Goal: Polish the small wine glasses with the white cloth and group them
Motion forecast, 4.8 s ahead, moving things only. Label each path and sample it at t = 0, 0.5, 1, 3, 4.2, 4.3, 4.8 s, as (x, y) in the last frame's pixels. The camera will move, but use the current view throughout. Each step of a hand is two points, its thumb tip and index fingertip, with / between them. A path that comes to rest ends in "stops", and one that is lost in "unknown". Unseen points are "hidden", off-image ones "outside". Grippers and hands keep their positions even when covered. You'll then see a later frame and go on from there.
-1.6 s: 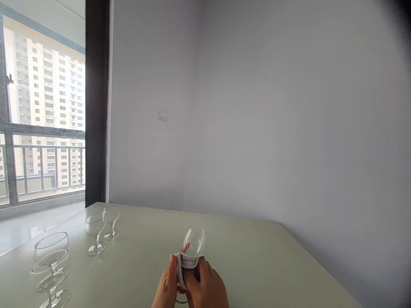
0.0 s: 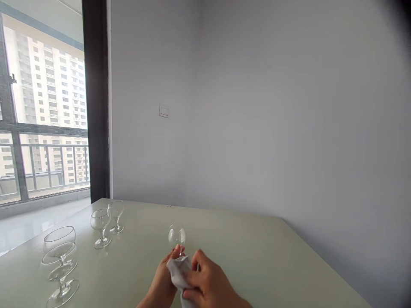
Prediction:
white cloth: (181, 275) (188, 275) hidden hidden (202, 263) (210, 257) (190, 274)
small clear wine glass: (177, 243) (175, 241) (176, 246) (249, 225) stops
small clear wine glass: (61, 274) (61, 274) (61, 274) (61, 274) (174, 242) (184, 242) (191, 266)
left hand: (180, 245)/(184, 251) (181, 245)/(185, 255) (188, 253)/(183, 250) (177, 248)/(176, 245) (164, 251)/(166, 244) (173, 249)/(175, 242) (170, 266)/(181, 252)
right hand: (190, 284)/(195, 283) (190, 269)/(188, 265) unknown

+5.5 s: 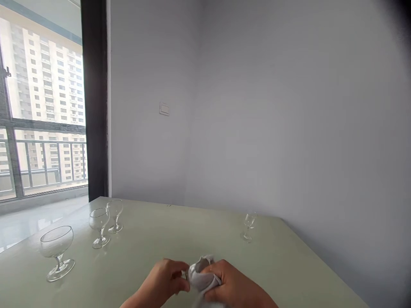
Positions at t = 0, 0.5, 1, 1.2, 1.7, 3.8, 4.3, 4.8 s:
white cloth: (202, 280) (210, 286) (217, 279) (225, 283) (255, 269) (210, 264) (202, 285) (194, 278)
small clear wine glass: (196, 274) (197, 260) (196, 260) (202, 276) (199, 270) hidden (184, 258) (178, 260)
left hand: (190, 280)/(186, 288) (187, 268)/(185, 270) (185, 266)/(189, 256) (196, 285)/(182, 296) (191, 274)/(198, 299) unknown
right hand: (211, 299)/(207, 295) (205, 284)/(200, 273) (203, 276)/(199, 268) outside/(204, 296) (239, 261)/(219, 253) (199, 266)/(192, 255) (201, 258)/(190, 270) (189, 291)/(185, 268)

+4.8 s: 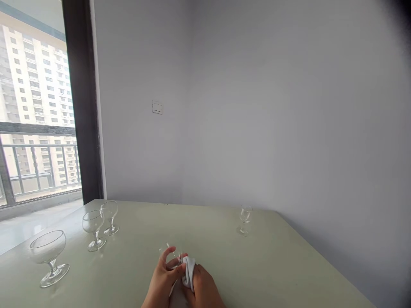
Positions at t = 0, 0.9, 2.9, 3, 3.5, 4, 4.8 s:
white cloth: (187, 275) (183, 276) (166, 270) (166, 270) outside (158, 306) (199, 262)
small clear wine glass: (173, 258) (167, 246) (260, 222) stops
wide-bowled clear wine glass: (50, 257) (50, 257) (50, 257) (50, 257) (50, 257) (112, 252) (189, 247)
left hand: (186, 260)/(174, 249) (177, 252)/(172, 244) (189, 268)/(191, 266) (181, 258)/(183, 257) (117, 241)/(110, 243) unknown
right hand: (186, 288)/(182, 266) (181, 286)/(182, 276) (259, 232)/(261, 231) (247, 242)/(246, 244) (183, 289)/(186, 289) (194, 273)/(196, 270) (205, 250)/(206, 236)

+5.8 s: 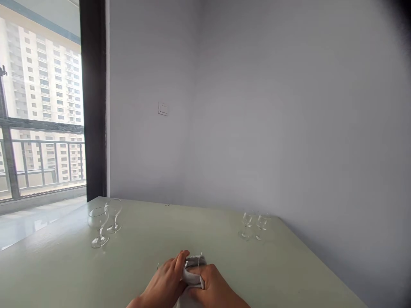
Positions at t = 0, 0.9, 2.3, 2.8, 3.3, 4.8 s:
white cloth: (193, 281) hidden (253, 233) (229, 236) (219, 246) (198, 258)
wide-bowled clear wine glass: (191, 269) (200, 250) (191, 245) (206, 273) (190, 248) (160, 240)
left hand: (177, 275)/(189, 255) (183, 258)/(189, 249) (185, 257)/(192, 271) (202, 279)/(202, 305) (190, 259)/(190, 269) (168, 241)/(163, 240)
right hand: (192, 294)/(186, 291) (202, 259)/(200, 256) (242, 228)/(232, 217) (204, 248)/(204, 259) (201, 251)/(188, 251) (198, 261)/(191, 252)

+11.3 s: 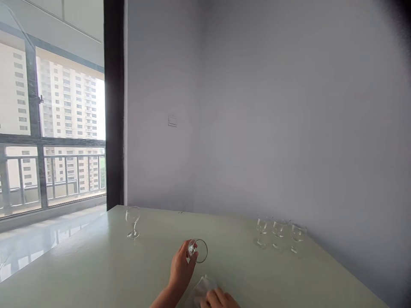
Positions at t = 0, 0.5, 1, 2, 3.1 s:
white cloth: (221, 291) (230, 278) (207, 271) (225, 270) (227, 277)
round clear wine glass: (197, 251) (197, 243) (203, 251) (221, 251) (219, 257)
left hand: (194, 252)/(196, 246) (191, 251)/(193, 248) (191, 255)/(198, 245) (206, 258)/(210, 248) (208, 266)/(210, 263)

